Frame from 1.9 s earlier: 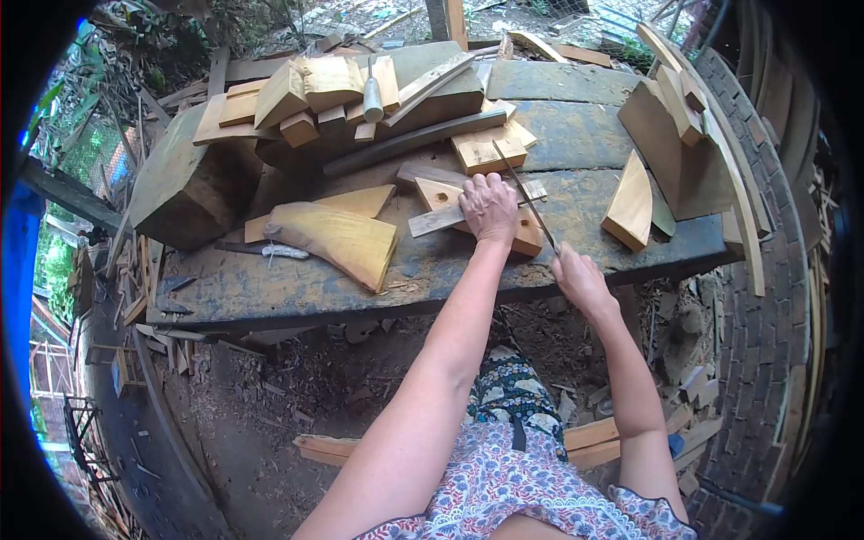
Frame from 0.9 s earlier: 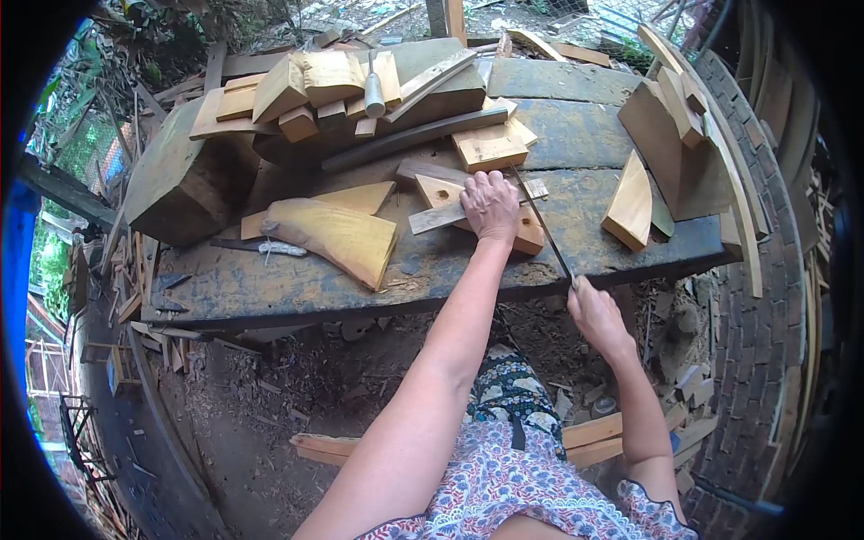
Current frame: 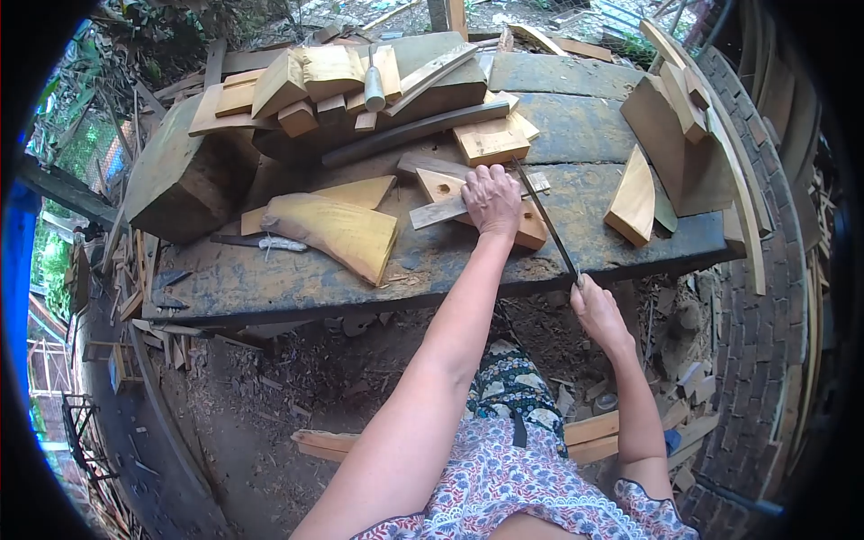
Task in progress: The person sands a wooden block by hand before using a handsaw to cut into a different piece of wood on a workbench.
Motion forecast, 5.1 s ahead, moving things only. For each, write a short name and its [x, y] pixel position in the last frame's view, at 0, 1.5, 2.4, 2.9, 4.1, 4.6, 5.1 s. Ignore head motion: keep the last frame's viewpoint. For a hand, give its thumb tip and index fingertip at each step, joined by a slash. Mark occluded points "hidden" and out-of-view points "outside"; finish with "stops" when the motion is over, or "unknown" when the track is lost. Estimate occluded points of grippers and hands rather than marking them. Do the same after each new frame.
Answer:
thin-bladed handsaw: [552, 231] [536, 201] [544, 219] [536, 201] [536, 203] [545, 224] [533, 195]
right hand: [576, 290]/[582, 290] [560, 256]/[568, 258] [560, 275]/[570, 278] [555, 259]/[563, 262] [555, 259]/[563, 263] [561, 279]/[570, 282] [549, 250]/[556, 253]

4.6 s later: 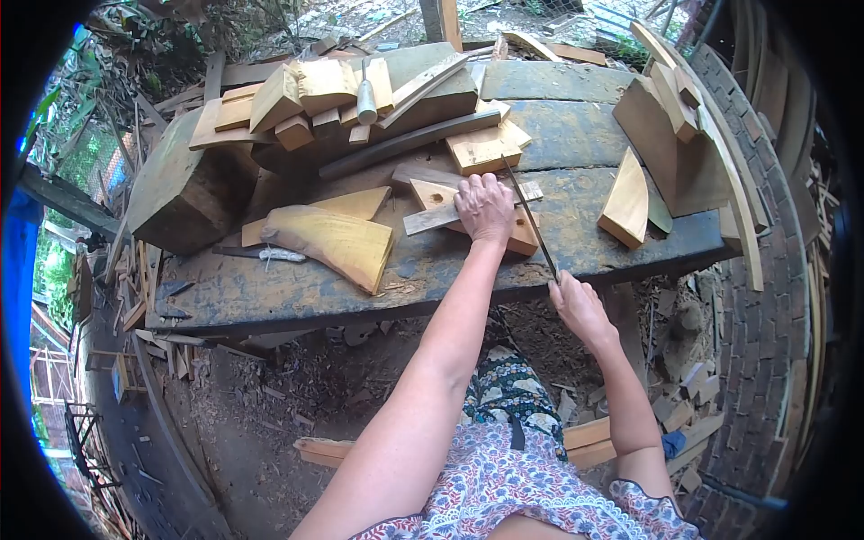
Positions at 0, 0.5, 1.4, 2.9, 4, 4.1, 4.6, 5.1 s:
thin-bladed handsaw: [536, 229] [524, 202] [531, 217] [534, 227] [531, 218] [527, 211] [529, 212] [535, 233]
right hand: [553, 284]/[563, 286] [541, 255]/[549, 258] [549, 274]/[559, 279] [553, 285]/[563, 289] [551, 275]/[561, 277] [547, 268]/[557, 270] [550, 272]/[559, 275] [552, 292]/[562, 294]

